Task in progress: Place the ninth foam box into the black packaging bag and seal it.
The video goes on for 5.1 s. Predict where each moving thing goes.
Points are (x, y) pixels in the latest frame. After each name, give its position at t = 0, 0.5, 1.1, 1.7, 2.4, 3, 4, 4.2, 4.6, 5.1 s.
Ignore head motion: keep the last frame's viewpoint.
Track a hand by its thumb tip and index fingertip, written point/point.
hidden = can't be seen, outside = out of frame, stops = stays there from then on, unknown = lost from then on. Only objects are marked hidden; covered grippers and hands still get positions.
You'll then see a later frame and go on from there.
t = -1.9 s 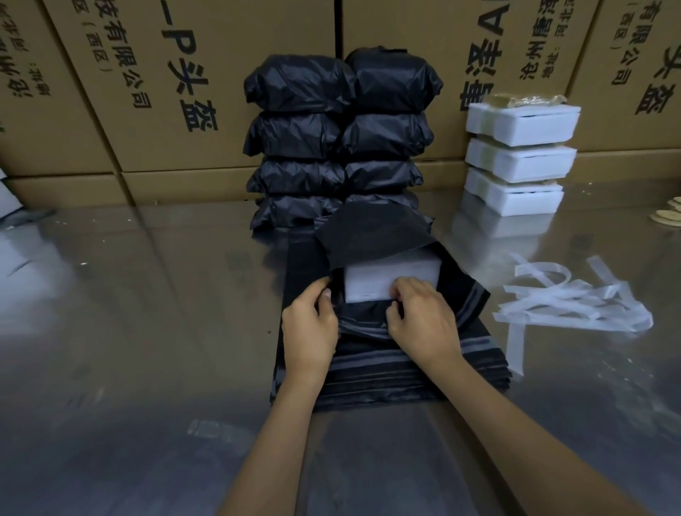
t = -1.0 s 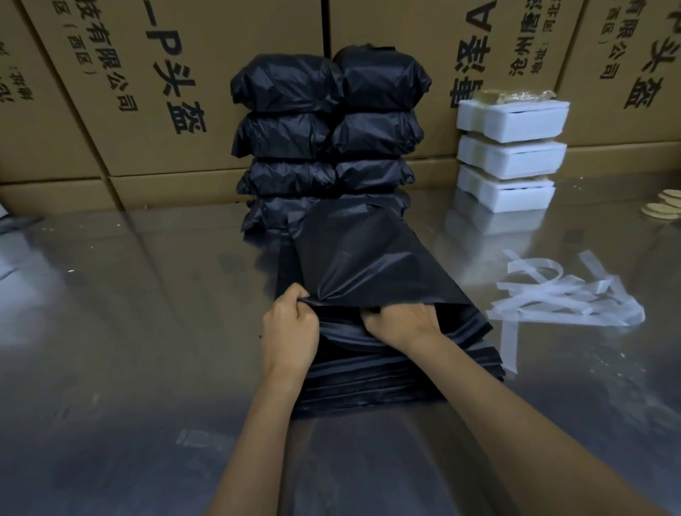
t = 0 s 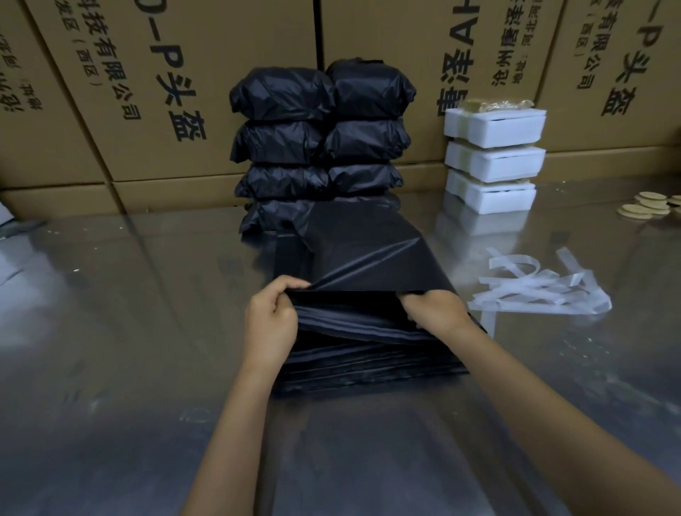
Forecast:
black plastic mailer bag: (367, 271) (371, 299) (361, 292) (365, 296) (368, 311) (366, 317) (378, 297) (375, 297) (394, 307) (367, 296)
left hand: (276, 298)/(310, 284) (302, 275)/(307, 308) (365, 291)/(311, 262) (359, 290)/(310, 264) (374, 317)/(326, 239) (324, 316)/(315, 283) (299, 331)/(306, 337) (300, 305)/(312, 303) (298, 264)/(308, 265) (278, 256)/(285, 271)
right hand: (397, 288)/(403, 312) (436, 284)/(423, 297) (371, 285)/(399, 263) (384, 289)/(405, 286) (378, 314)/(396, 261) (418, 329)/(418, 297) (474, 352)/(466, 347) (467, 330)/(473, 338) (491, 296)/(474, 289) (434, 248)/(434, 261)

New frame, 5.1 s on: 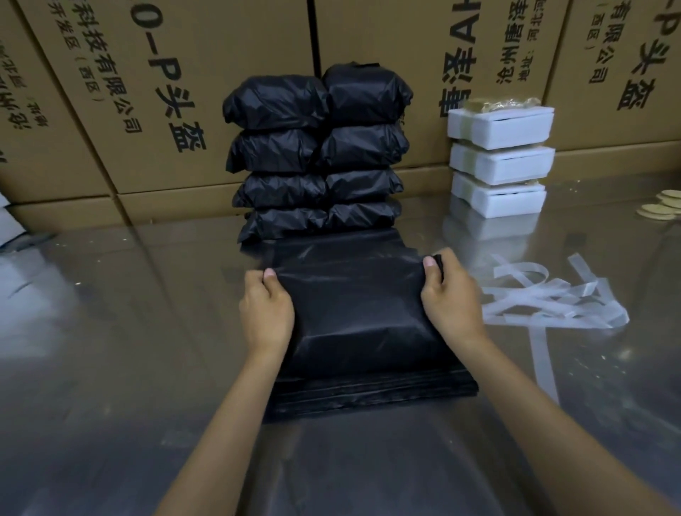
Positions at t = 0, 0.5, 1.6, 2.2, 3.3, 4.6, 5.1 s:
black plastic mailer bag: (359, 311) (357, 310) (350, 330) (346, 330) (348, 326) (347, 324) (341, 329)
translucent adhesive backing strip: hidden hidden hidden hidden hidden (302, 276) (319, 262)
left hand: (266, 271)/(273, 285) (295, 292)/(294, 314) (267, 284)/(288, 303) (282, 304)/(280, 303) (293, 290)/(276, 293) (280, 282)/(273, 296) (269, 286)/(260, 301)
right hand: (429, 259)/(429, 273) (403, 281)/(407, 298) (283, 305)/(282, 299) (281, 289)/(290, 301) (298, 290)/(290, 290) (300, 271)/(300, 272) (325, 249)/(321, 251)

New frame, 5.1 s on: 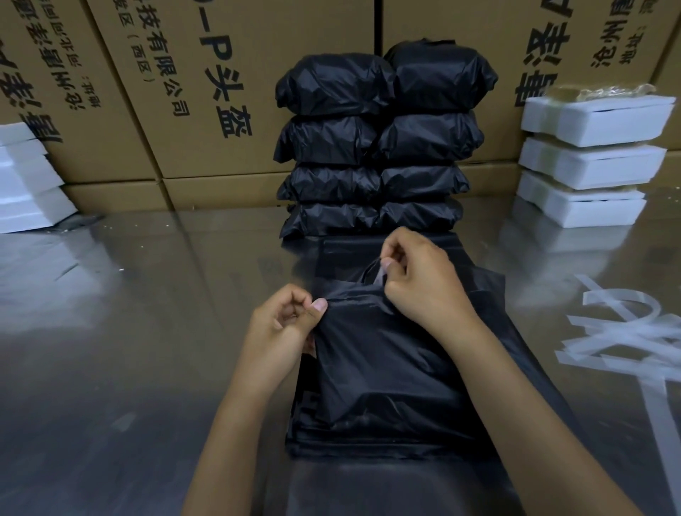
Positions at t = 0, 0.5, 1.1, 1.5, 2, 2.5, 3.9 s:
black plastic mailer bag: (404, 360) (404, 359) (429, 360) (439, 361) (457, 357) (445, 355) (436, 353)
translucent adhesive backing strip: (380, 275) (383, 275) (418, 269) (447, 265) (482, 273) (521, 276) (577, 334)
left hand: (322, 299)/(312, 317) (332, 290)/(332, 308) (354, 322)/(349, 347) (350, 320)/(346, 286) (504, 338)/(468, 280) (526, 341)/(474, 258) (516, 344)/(483, 262)
right hand: (388, 259)/(383, 262) (392, 255)/(389, 257) (440, 248)/(433, 243) (471, 245)/(470, 240) (497, 253)/(500, 246) (540, 256)/(534, 246) (620, 302)/(620, 286)

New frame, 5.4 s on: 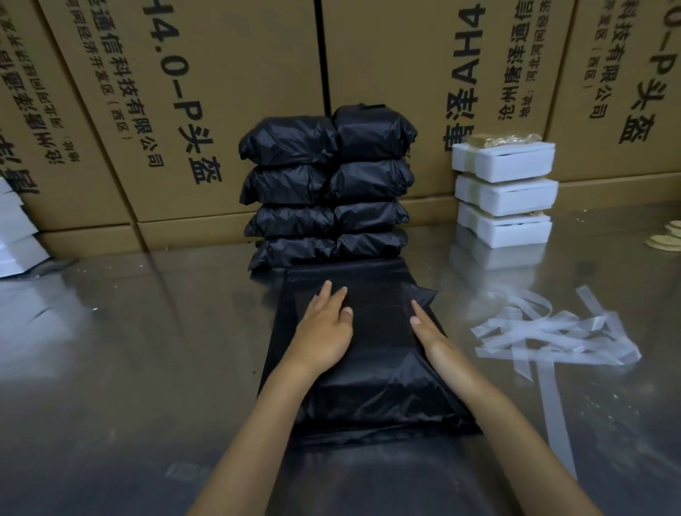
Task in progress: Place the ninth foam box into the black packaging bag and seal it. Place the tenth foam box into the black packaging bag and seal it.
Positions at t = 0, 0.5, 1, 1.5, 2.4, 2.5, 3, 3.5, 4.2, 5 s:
black plastic mailer bag: (370, 353) (370, 357) (366, 356) (365, 338) (302, 99) stops
white foam box with wooden stand taped on: (503, 159) (503, 159) (503, 159) (503, 159) (503, 159) (503, 159) (503, 159) (503, 159) (502, 159) (521, 161)
left hand: (348, 303)/(349, 281) (317, 315)/(323, 300) (300, 343)/(318, 358) (320, 326)/(312, 325) (272, 121)/(255, 110) (273, 115)/(258, 110) (273, 123)/(247, 107) (399, 251)/(405, 257) (465, 266)/(449, 256) (468, 267)/(450, 257)
right hand: (409, 311)/(407, 294) (429, 339)/(416, 329) (416, 332)/(400, 340) (402, 336)/(396, 324) (334, 113)/(346, 104) (333, 107)/(344, 105) (331, 127)/(347, 106) (459, 177)/(476, 158) (510, 158)/(518, 173) (541, 144)/(531, 161)

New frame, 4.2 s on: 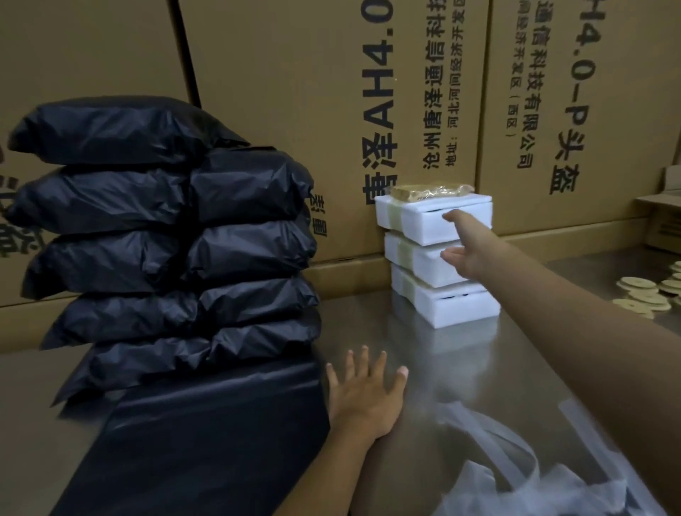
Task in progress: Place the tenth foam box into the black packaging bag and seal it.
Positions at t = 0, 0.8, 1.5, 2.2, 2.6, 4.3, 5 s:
white foam box with wooden stand taped on: (433, 214) (457, 218) (273, 456) outside outside outside outside
black plastic mailer bag: (202, 452) (202, 452) (202, 452) (202, 452) outside (167, 482) (175, 500)
left hand: (400, 368)/(380, 346) (405, 370)/(381, 349) (150, 456)/(210, 388) outside outside outside outside
right hand: (442, 215)/(454, 231) (478, 197)/(468, 218) outside/(333, 467) outside outside outside outside

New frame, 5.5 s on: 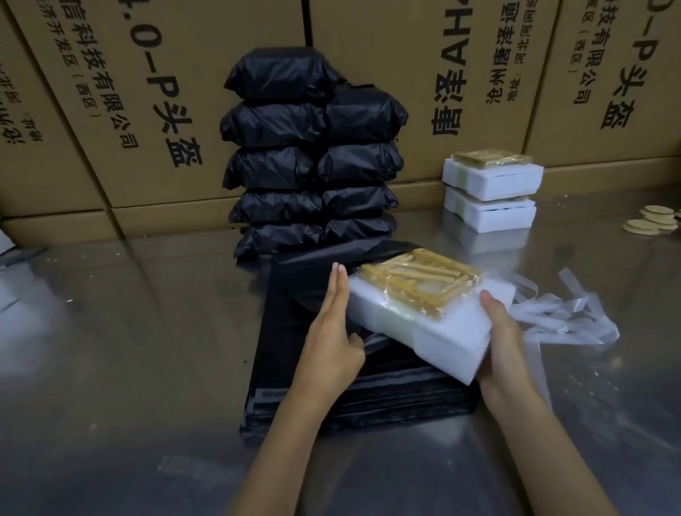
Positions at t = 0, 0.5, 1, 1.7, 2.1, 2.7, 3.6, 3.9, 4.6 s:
white foam box with wooden stand taped on: (428, 309) (403, 308) (337, 329) (341, 333) (341, 333) (346, 333) (361, 320) (361, 322) hidden
black plastic mailer bag: (330, 293) (340, 292) (351, 261) (343, 262) (344, 266) (340, 271) (346, 286) (348, 283) (348, 299)
left hand: (354, 339)/(338, 266) (346, 314)/(334, 264) (282, 325)/(278, 313) (267, 329)/(279, 302) (299, 326)/(296, 306) (311, 377)/(298, 308) (306, 326)/(292, 310) (299, 320)/(291, 286) (319, 336)/(325, 353)
right hand: (481, 290)/(475, 293) (455, 289)/(451, 296) (384, 338)/(402, 355) (401, 301)/(392, 296) (399, 333)/(389, 310) (383, 380)/(395, 315) (413, 320)/(424, 300) (398, 328)/(405, 297) (418, 343)/(422, 349)

